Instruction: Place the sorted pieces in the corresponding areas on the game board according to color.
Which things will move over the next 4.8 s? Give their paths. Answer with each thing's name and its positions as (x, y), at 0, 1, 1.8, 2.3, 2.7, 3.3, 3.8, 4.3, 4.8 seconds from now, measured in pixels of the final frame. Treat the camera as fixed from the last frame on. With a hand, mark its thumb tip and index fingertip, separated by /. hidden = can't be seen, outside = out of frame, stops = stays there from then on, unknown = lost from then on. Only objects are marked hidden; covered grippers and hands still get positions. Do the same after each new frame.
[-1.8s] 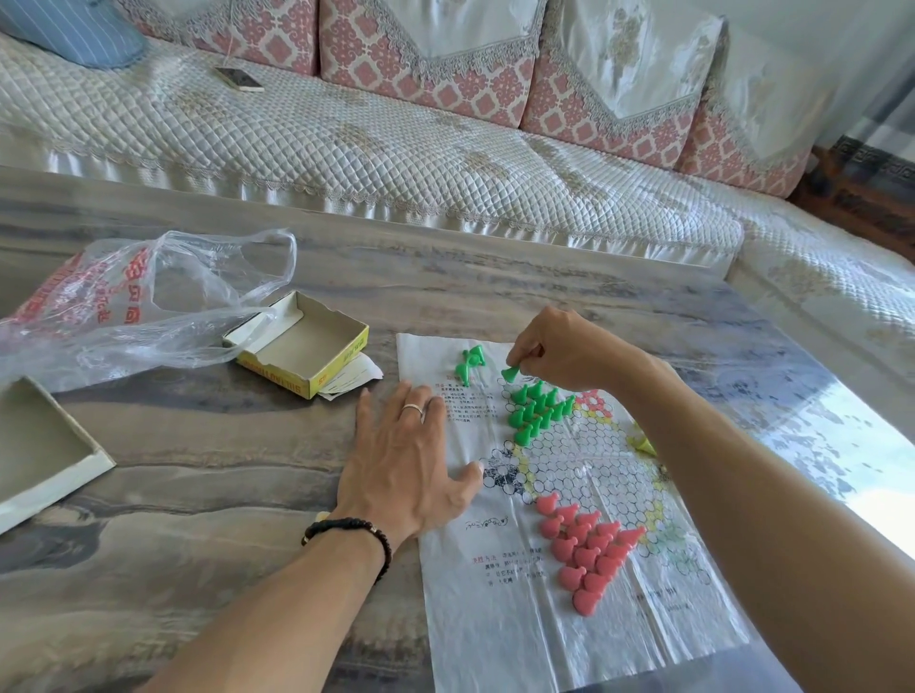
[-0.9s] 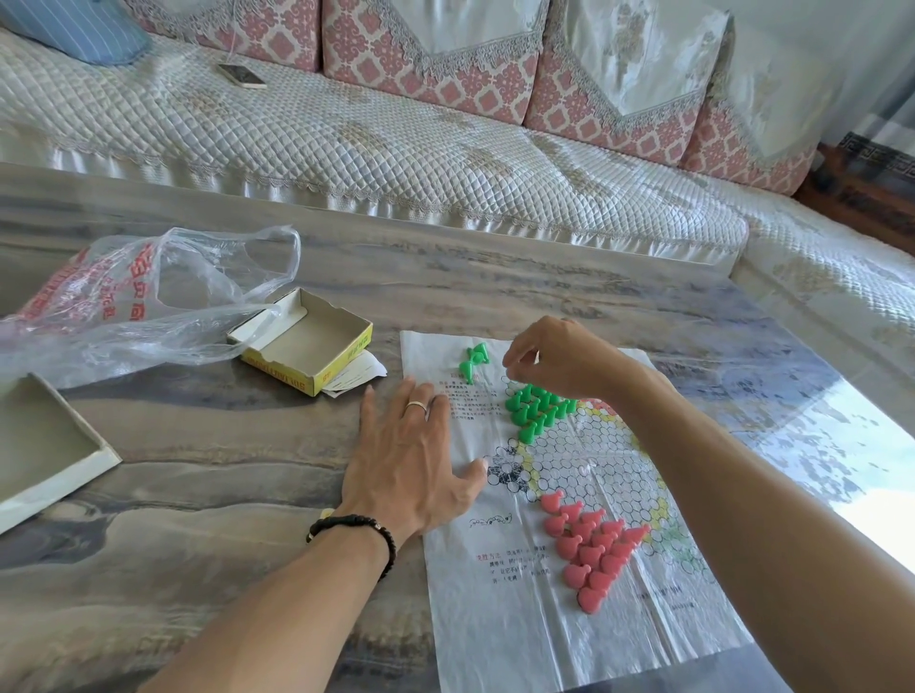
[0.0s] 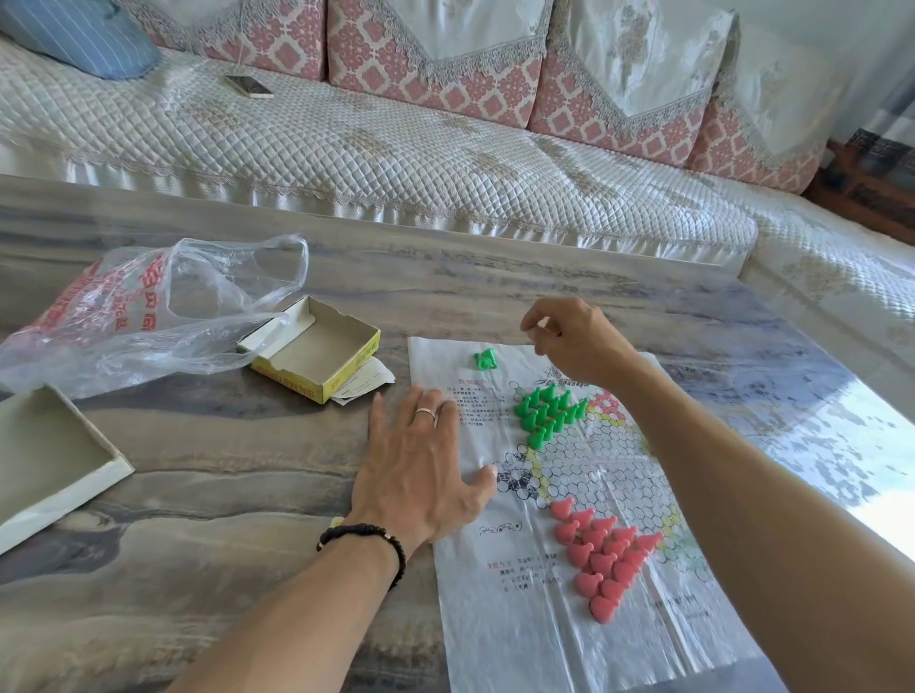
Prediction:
green cone game piece: (489, 359) (489, 359) (489, 359) (506, 357) (525, 345) (522, 374) (519, 395) stops
green cone game piece: (482, 361) (482, 361) (482, 361) (482, 361) (482, 361) (482, 361) (482, 361) (482, 361) (474, 341)
right hand: (539, 326)/(525, 331) (533, 369)/(528, 373) (525, 352)/(521, 353) (508, 340)/(496, 347) (514, 354)/(524, 339) (534, 362)/(522, 367) (522, 378)/(513, 381) (494, 349)/(491, 336) (477, 340)/(477, 339)

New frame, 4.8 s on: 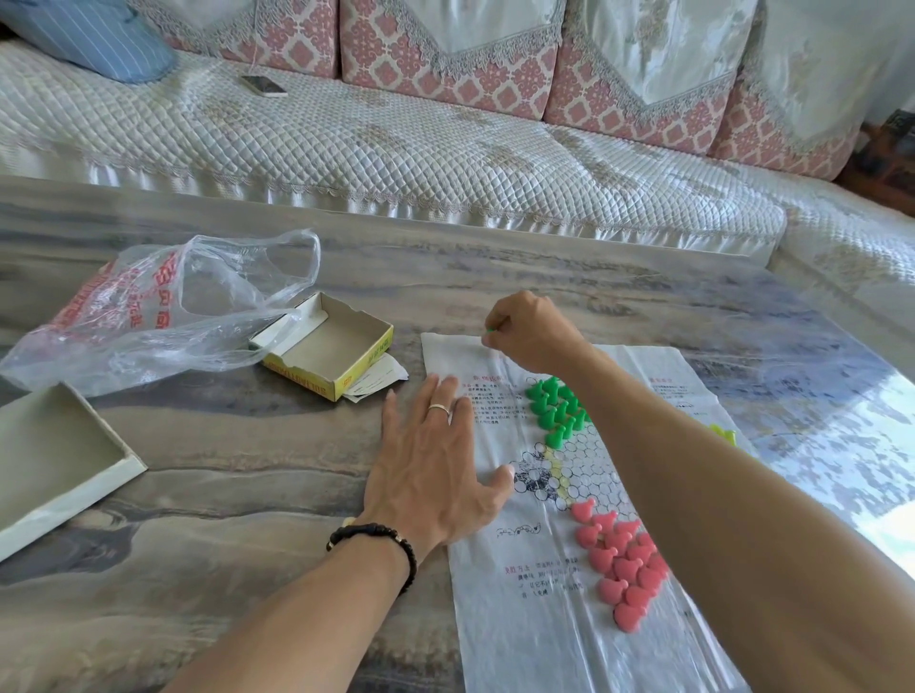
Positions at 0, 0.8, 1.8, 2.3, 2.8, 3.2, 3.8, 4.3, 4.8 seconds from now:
green cone game piece: (489, 334) (535, 380) stops
yellow cone game piece: hidden hidden hidden hidden (702, 404) (672, 431) (660, 431) stops
yellow cone game piece: hidden hidden hidden hidden hidden hidden hidden (695, 416) (682, 445)
left hand: (512, 456)/(468, 381) (515, 453)/(470, 385) (551, 461)/(504, 400) (558, 503)/(522, 435) (557, 500)/(516, 441) (557, 500)/(515, 440) (559, 501)/(517, 436) (561, 505)/(517, 435) (555, 521)/(514, 440)
right hand: (493, 335)/(493, 334) (540, 362)/(531, 367) (677, 412)/(659, 404) (690, 447)/(689, 422) (706, 399)/(695, 389) (696, 423)/(670, 428) (709, 407)/(687, 397) (688, 409)/(693, 402) (701, 441)/(690, 447)

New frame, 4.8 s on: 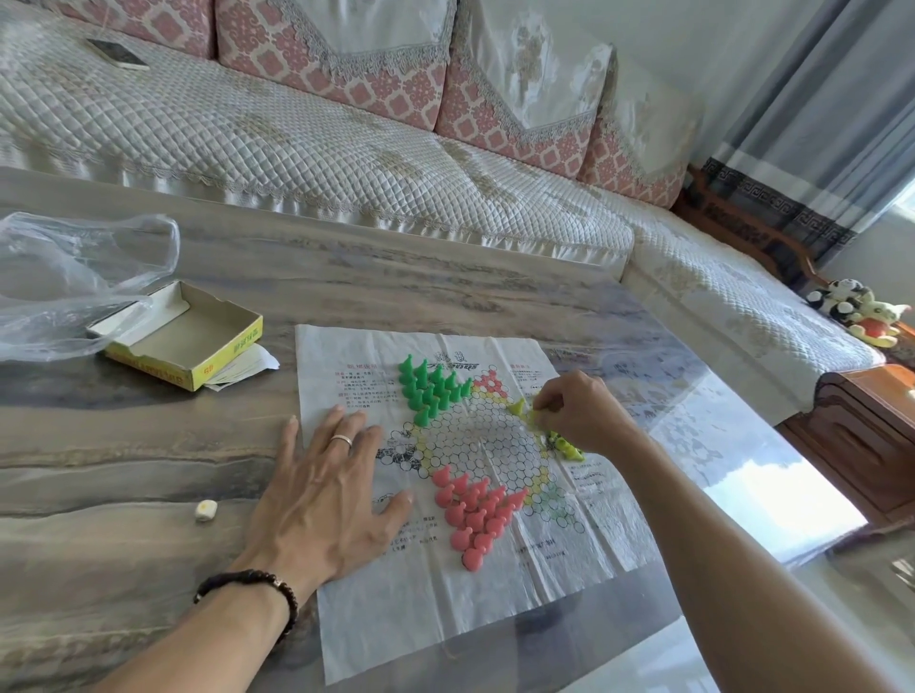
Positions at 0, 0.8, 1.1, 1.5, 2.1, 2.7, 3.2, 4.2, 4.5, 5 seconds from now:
yellow cone game piece: hidden hidden hidden (569, 404) (536, 429) stops
yellow cone game piece: hidden hidden hidden hidden hidden hidden (554, 430) (542, 446) stops
right hand: (546, 413)/(537, 419) (543, 419)/(542, 408) (551, 422)/(535, 418) (552, 405)/(553, 399) (548, 427)/(542, 434) (536, 431)/(534, 429) (562, 430)/(550, 425) (542, 444)/(547, 447) (538, 451)/(542, 443) (581, 450)/(573, 441)

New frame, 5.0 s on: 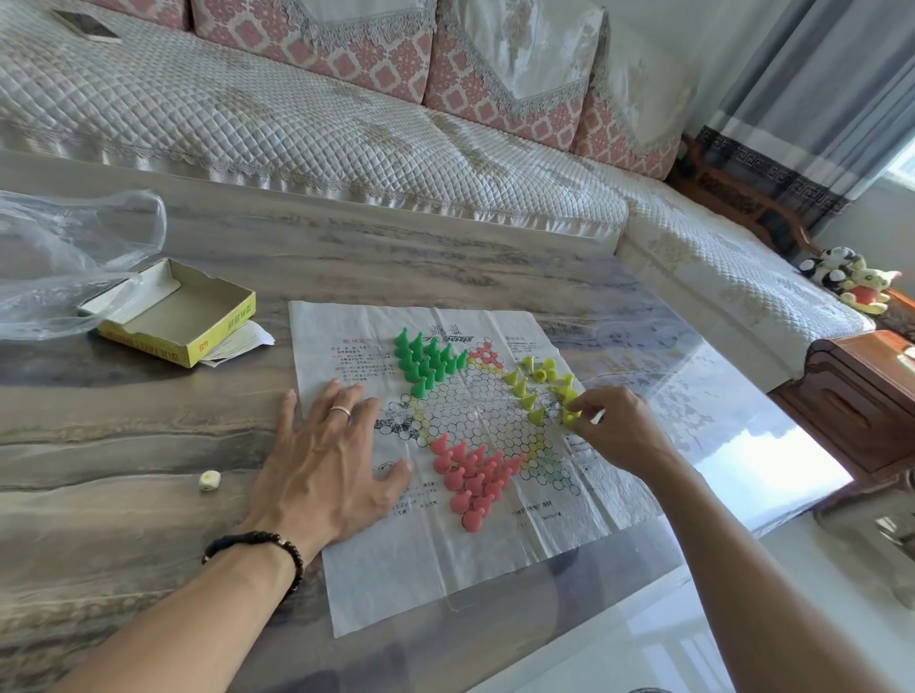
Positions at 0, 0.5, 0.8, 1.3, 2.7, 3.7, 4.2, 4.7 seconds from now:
yellow cone game piece: (569, 416) (562, 413) (565, 402) (544, 431) stops
yellow cone game piece: hidden hidden hidden hidden hidden (544, 368) (549, 343) (558, 369)
right hand: (576, 417)/(568, 408) (566, 414)/(561, 404) (570, 406)/(563, 400) (548, 428)/(545, 421) (555, 375)/(549, 383) (558, 349)/(541, 346) (544, 345)/(531, 349) (558, 370)/(555, 368)

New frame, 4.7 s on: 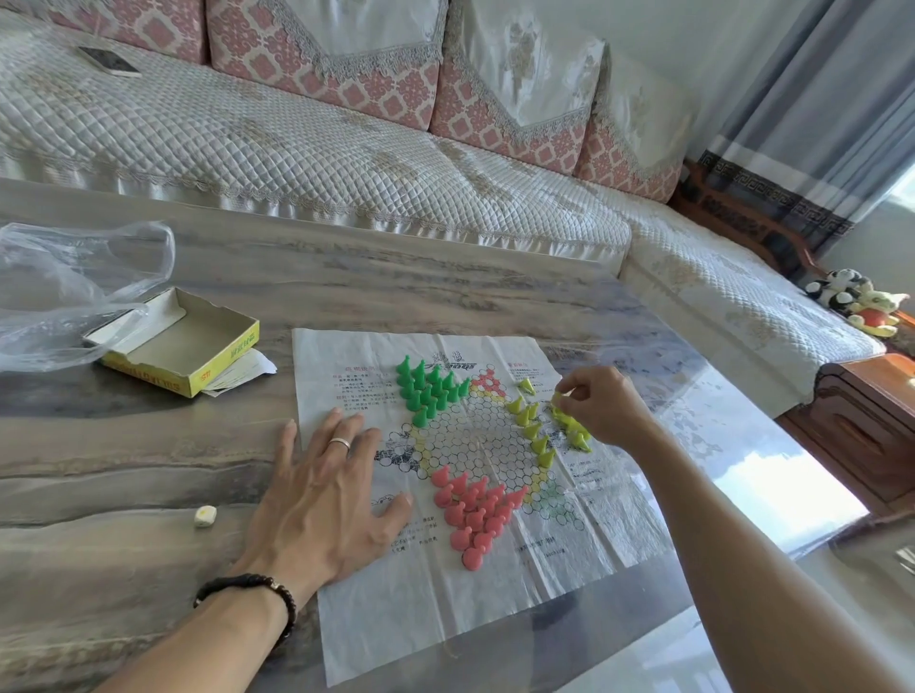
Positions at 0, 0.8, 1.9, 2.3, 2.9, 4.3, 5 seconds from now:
yellow cone game piece: (560, 397) (543, 424) stops
yellow cone game piece: (525, 386) (525, 386) (521, 378) (530, 371) (557, 411) (547, 436) (547, 436)
yellow cone game piece: hidden hidden hidden hidden (579, 442) (578, 443) (558, 450)
right hand: (560, 399)/(558, 397) (549, 421)/(544, 424) (527, 384)/(526, 381) (531, 377)/(531, 379) (569, 419)/(561, 421) (576, 446)/(578, 439) (555, 453)/(558, 451)

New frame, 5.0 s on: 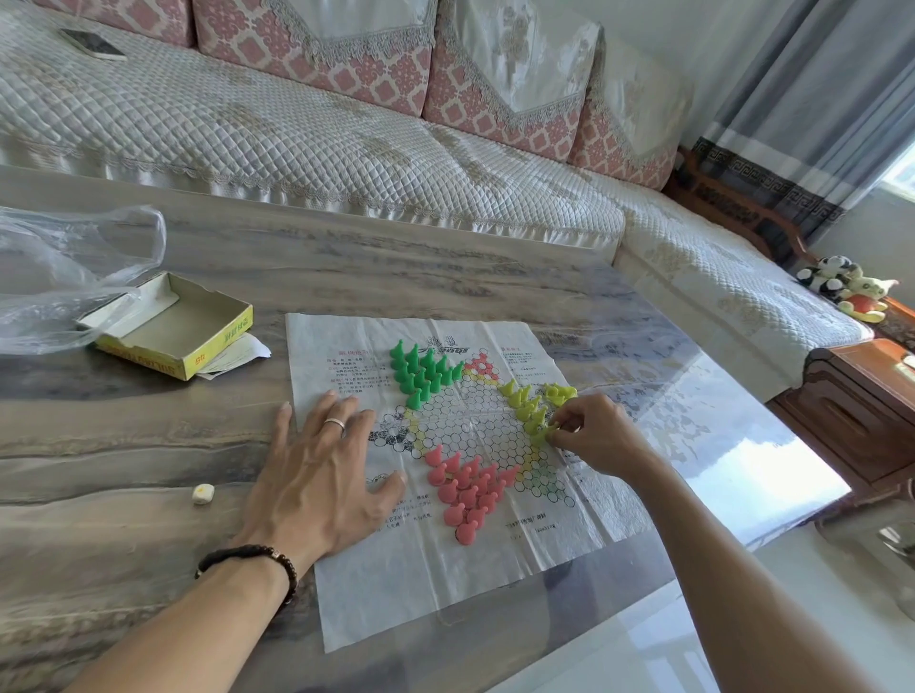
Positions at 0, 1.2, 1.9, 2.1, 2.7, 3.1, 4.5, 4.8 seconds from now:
yellow cone game piece: hidden (566, 392) (543, 392) stops
yellow cone game piece: hidden hidden hidden hidden (563, 394) (553, 392) (547, 409) (545, 410)
right hand: (548, 434)/(550, 432) (565, 395)/(554, 379) (550, 387)/(540, 388) (550, 390)/(537, 391) (557, 377)/(559, 384) (540, 385)/(543, 390) (551, 405)/(549, 399) (553, 407)/(551, 391)

